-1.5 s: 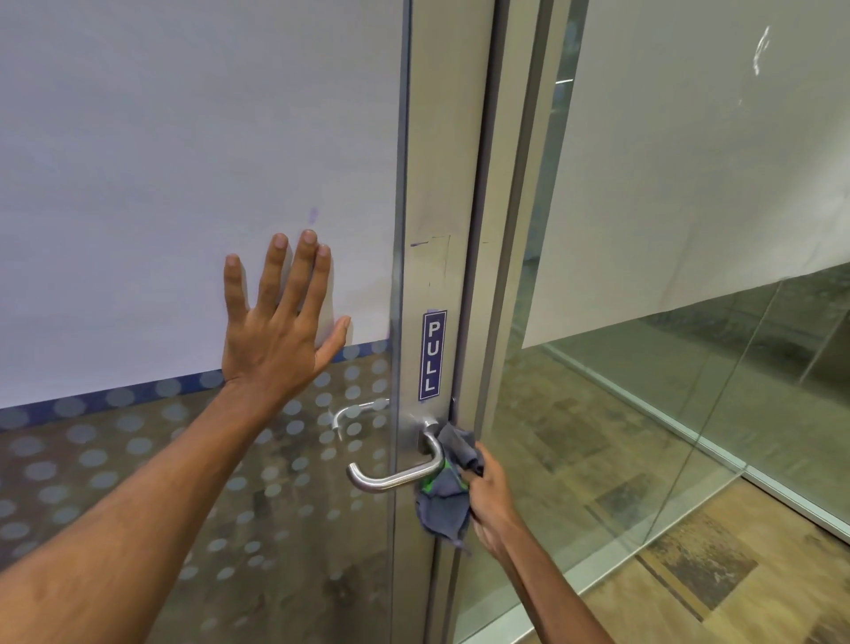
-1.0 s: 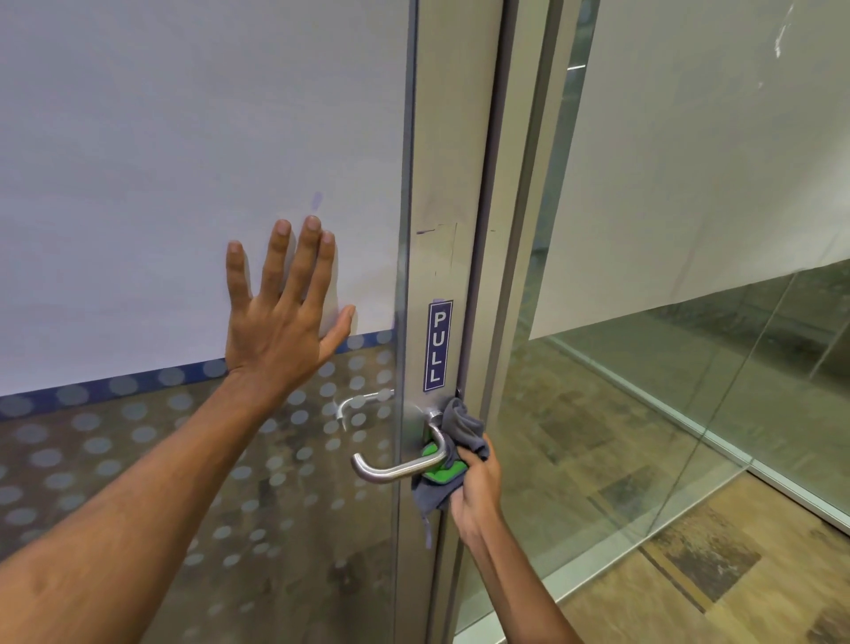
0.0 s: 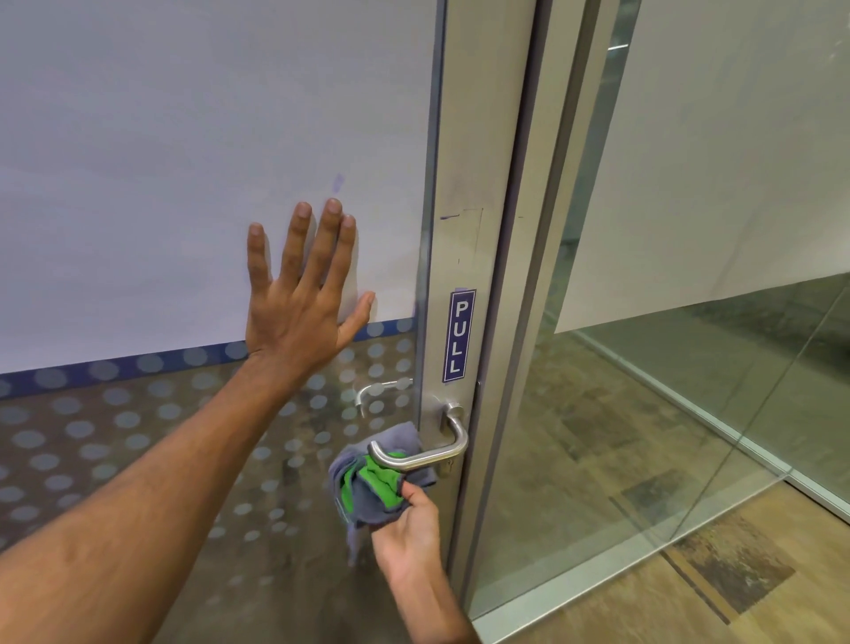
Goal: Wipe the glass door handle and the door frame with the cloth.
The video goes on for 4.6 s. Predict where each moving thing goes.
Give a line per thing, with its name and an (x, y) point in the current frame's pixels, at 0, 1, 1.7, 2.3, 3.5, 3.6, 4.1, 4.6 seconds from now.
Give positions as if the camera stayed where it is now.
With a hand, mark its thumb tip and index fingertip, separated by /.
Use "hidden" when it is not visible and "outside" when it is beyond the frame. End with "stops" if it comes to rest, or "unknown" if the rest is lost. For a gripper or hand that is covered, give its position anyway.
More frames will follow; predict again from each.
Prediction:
grey and green cleaning cloth: (376, 481) (437, 393) (460, 411) (436, 459) (448, 275) (446, 336) (476, 428) (525, 530)
left hand: (371, 289)/(343, 215) (372, 289)/(344, 215) (372, 289)/(344, 214) (372, 289)/(344, 214) (369, 288)/(343, 214) (370, 288)/(343, 213) (370, 290)/(341, 209) (476, 495)/(465, 420)
right hand: (391, 482)/(382, 463) (441, 421)/(433, 385) (473, 448)/(460, 413) (433, 484)/(429, 471) (439, 318)/(452, 263) (451, 367)/(445, 315) (480, 422)/(463, 397) (542, 507)/(513, 493)

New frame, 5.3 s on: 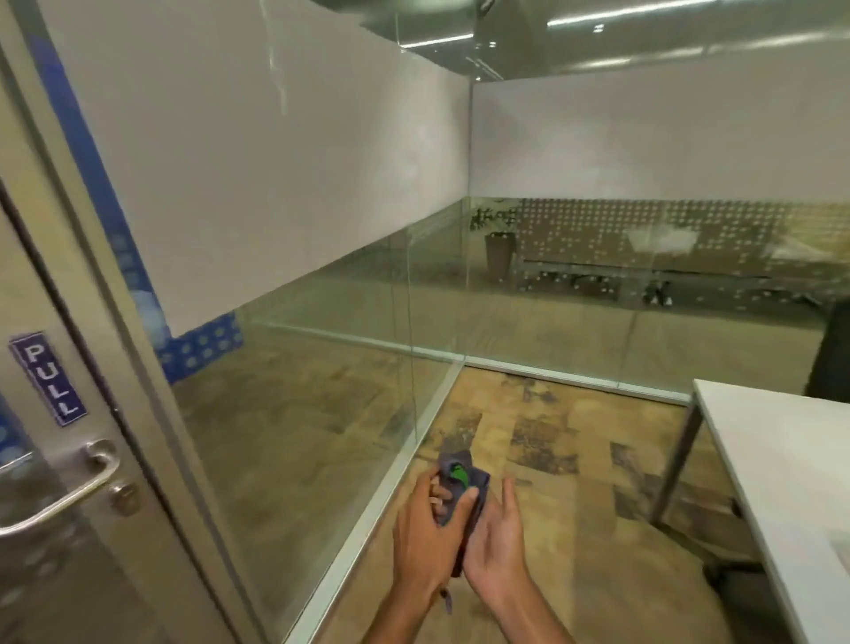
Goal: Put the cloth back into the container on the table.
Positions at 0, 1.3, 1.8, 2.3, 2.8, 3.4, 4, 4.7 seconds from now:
grey and green cleaning cloth: (460, 498) outside outside outside outside outside outside outside
left hand: (483, 491)/(469, 481) outside outside outside outside outside outside outside
right hand: (501, 477)/(463, 472) outside outside outside outside outside outside outside

